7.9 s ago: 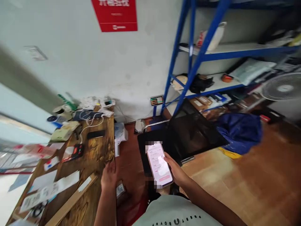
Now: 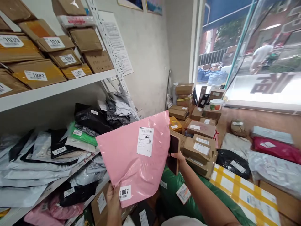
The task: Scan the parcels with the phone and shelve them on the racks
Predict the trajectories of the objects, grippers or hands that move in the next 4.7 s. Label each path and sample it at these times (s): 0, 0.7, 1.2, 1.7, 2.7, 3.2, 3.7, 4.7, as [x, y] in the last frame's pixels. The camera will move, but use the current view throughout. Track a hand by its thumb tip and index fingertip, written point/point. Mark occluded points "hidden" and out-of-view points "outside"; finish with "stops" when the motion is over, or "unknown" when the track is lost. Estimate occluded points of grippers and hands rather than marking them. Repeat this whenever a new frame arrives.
smartphone: [174, 154] outside hidden hidden hidden hidden hidden hidden
pink mailer bag labeled 1007: [136, 157] [202, 198] outside outside hidden hidden hidden hidden
left hand: [120, 183]/[117, 181] [184, 204]/[175, 184] [190, 224]/[185, 201] outside unknown
right hand: [171, 155]/[168, 144] outside unknown

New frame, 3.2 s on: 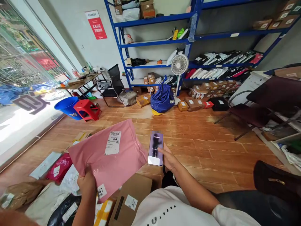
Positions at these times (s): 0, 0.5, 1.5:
smartphone: [156, 148] [161, 99] [118, 89]
pink mailer bag labeled 1007: [109, 157] [129, 115] [98, 91]
left hand: [90, 164]/[91, 166] [122, 116]/[120, 121] [90, 90]/[91, 94]
right hand: [157, 149]/[157, 143] [163, 95]/[160, 97] [117, 85]/[117, 87]

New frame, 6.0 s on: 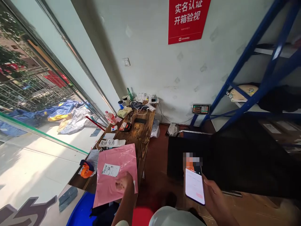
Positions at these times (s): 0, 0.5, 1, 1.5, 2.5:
smartphone: [194, 181] [196, 164] [197, 151] outside hidden

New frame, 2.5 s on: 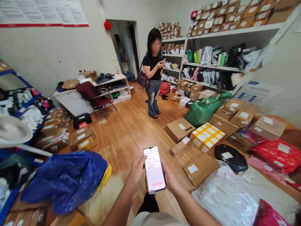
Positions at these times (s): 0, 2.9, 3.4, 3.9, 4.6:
smartphone: [154, 169] [214, 52] [224, 43] [228, 41] [228, 41]
left hand: [147, 156]/[151, 160] [212, 53]/[212, 56] [222, 45]/[222, 47] [227, 40]/[227, 41] [252, 15]/[254, 11]
right hand: [162, 160]/[153, 158] [218, 53]/[216, 55] [240, 41]/[238, 42] [252, 12]/[260, 6] [255, 6]/outside

